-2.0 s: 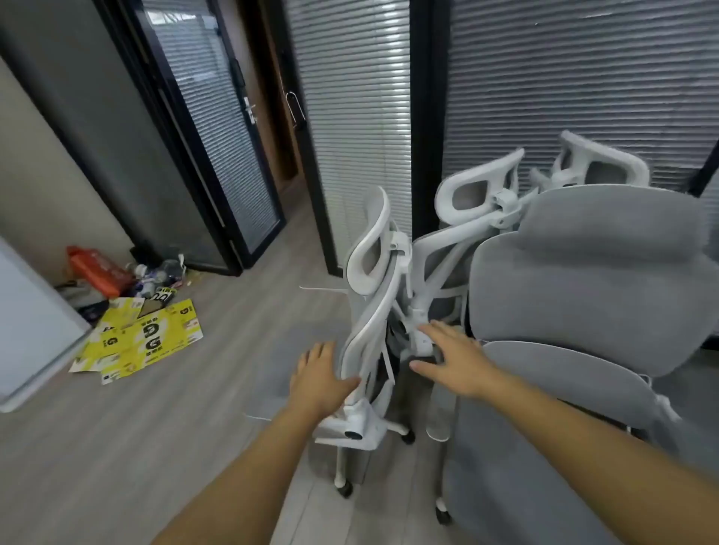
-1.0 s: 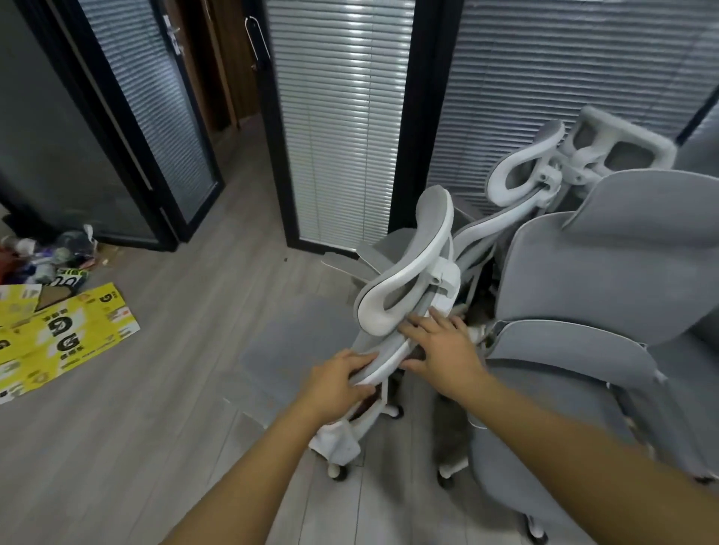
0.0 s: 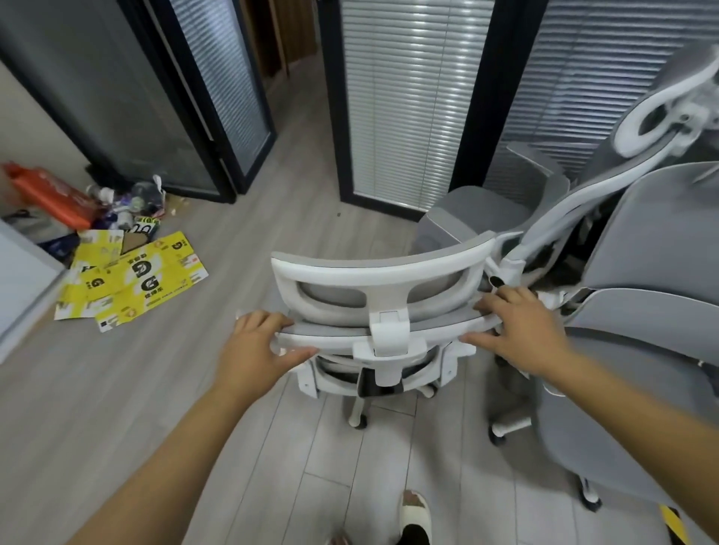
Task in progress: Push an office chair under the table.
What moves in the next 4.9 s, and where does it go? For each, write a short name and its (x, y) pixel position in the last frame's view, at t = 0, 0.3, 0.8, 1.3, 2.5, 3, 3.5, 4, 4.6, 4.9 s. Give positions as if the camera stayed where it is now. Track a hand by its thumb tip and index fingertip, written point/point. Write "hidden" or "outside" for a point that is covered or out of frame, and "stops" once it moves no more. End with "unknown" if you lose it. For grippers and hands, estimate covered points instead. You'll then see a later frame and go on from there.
gray office chair with white frame: (382, 343) (343, 385) outside outside hidden hidden hidden hidden hidden hidden
left hand: (313, 350)/(294, 330) (278, 379)/(269, 351) (190, 516)/(206, 455) outside outside unknown
right hand: (461, 335)/(476, 310) (429, 389)/(460, 360) outside outside unknown

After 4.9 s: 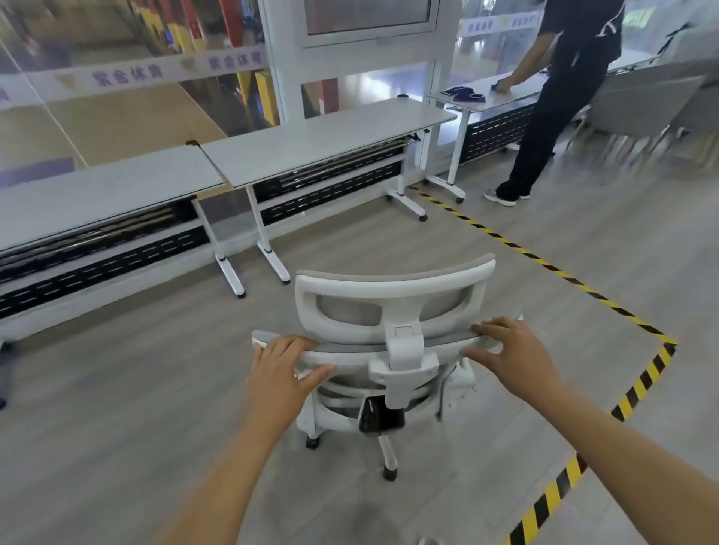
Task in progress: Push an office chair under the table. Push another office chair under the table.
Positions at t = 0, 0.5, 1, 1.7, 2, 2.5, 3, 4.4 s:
gray office chair with white frame: (391, 371) (428, 190) (428, 131) (465, 82) stops
left hand: (332, 366)/(318, 351) (383, 208)/(373, 205) (397, 146)/(390, 145) (413, 146)/(401, 132) (408, 178)/(386, 172) (348, 279)/(311, 289) outside unknown
right hand: (464, 350)/(472, 329) (466, 209)/(472, 201) (460, 146)/(467, 141) (456, 139)/(456, 133) (428, 163)/(423, 162) (354, 241)/(337, 237) (202, 475)/(159, 477) unknown

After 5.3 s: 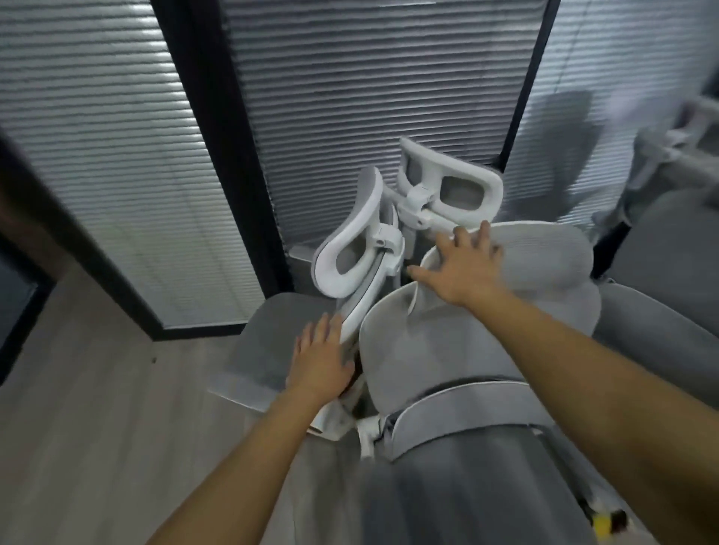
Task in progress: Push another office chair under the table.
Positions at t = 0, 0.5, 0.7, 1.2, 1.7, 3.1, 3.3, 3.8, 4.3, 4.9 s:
gray office chair with white frame: (477, 376) (481, 412) (459, 443) (453, 516) outside outside outside hidden hidden hidden
left hand: (349, 355)/(337, 312) (330, 338)/(340, 315) (322, 358)/(338, 323) (363, 380)/(403, 347) (340, 494)/(382, 464) unknown
right hand: (409, 267)/(435, 233) (409, 336)/(426, 296) (414, 392)/(422, 336) outside/(430, 539) outside unknown

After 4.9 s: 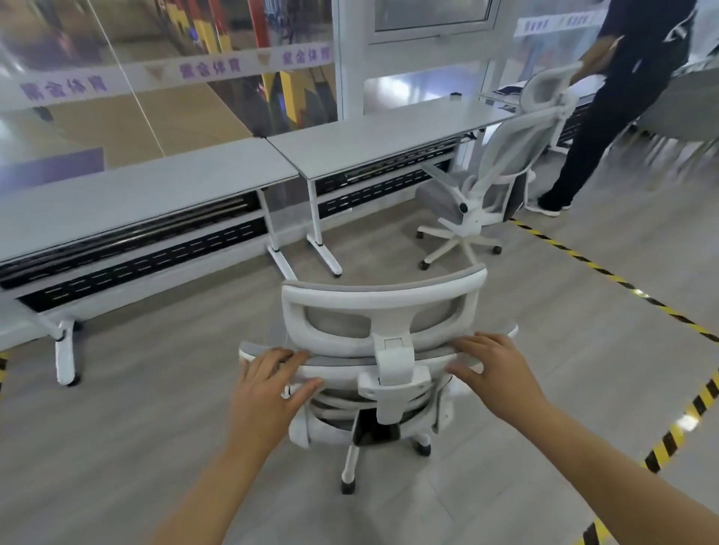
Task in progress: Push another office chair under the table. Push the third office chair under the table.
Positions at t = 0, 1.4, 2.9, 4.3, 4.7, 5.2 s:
gray office chair with white frame: (382, 376) (362, 157) hidden hidden hidden hidden
left hand: (315, 378)/(305, 357) (386, 171)/(393, 161) unknown
right hand: (449, 368)/(453, 345) (410, 174)/(431, 171) unknown

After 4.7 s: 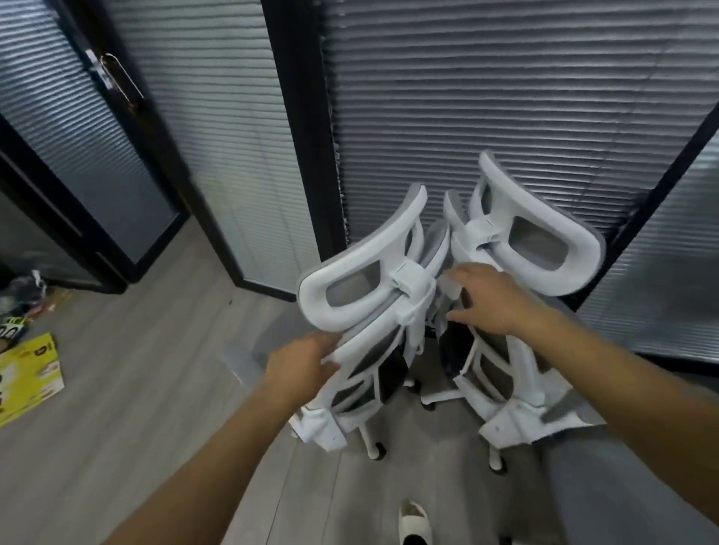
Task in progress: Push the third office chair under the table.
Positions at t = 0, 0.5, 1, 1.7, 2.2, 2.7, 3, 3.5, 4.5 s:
gray office chair with white frame: (359, 337) (292, 308) (147, 370) outside outside hidden hidden hidden hidden
left hand: (339, 362)/(341, 335) (274, 382)/(290, 352) (151, 388)/(180, 371) (27, 487)/(55, 457) outside outside unknown
right hand: (446, 315)/(445, 269) (404, 304)/(410, 282) (297, 380)/(329, 357) outside/(210, 519) outside unknown

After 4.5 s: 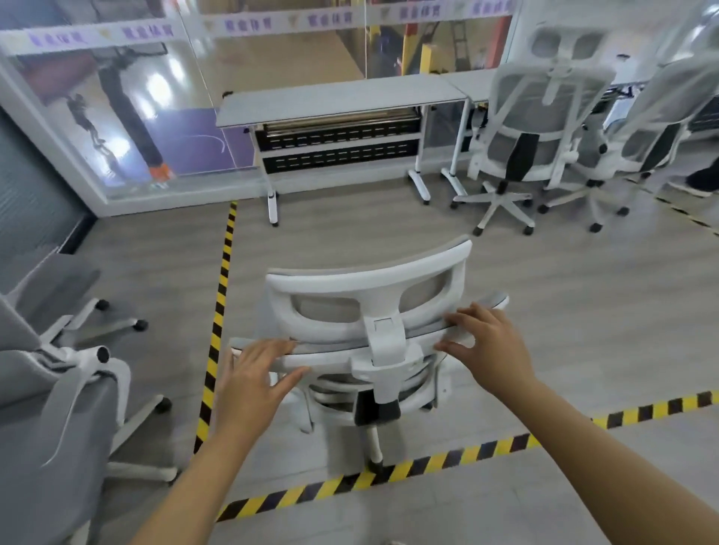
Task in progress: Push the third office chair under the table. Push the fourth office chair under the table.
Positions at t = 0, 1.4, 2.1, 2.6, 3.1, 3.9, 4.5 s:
gray office chair with white frame: (373, 354) (398, 94) (389, 55) (417, 64) hidden hidden hidden
left hand: (306, 370)/(295, 350) (374, 97)/(372, 93) (399, 77)/(407, 61) (467, 115)/(483, 108) (514, 205)/(544, 207) outside unknown
right hand: (438, 344)/(448, 320) (425, 93)/(434, 93) (417, 83)/(431, 76) (467, 126)/(492, 130) (507, 217)/(532, 240) outside outside

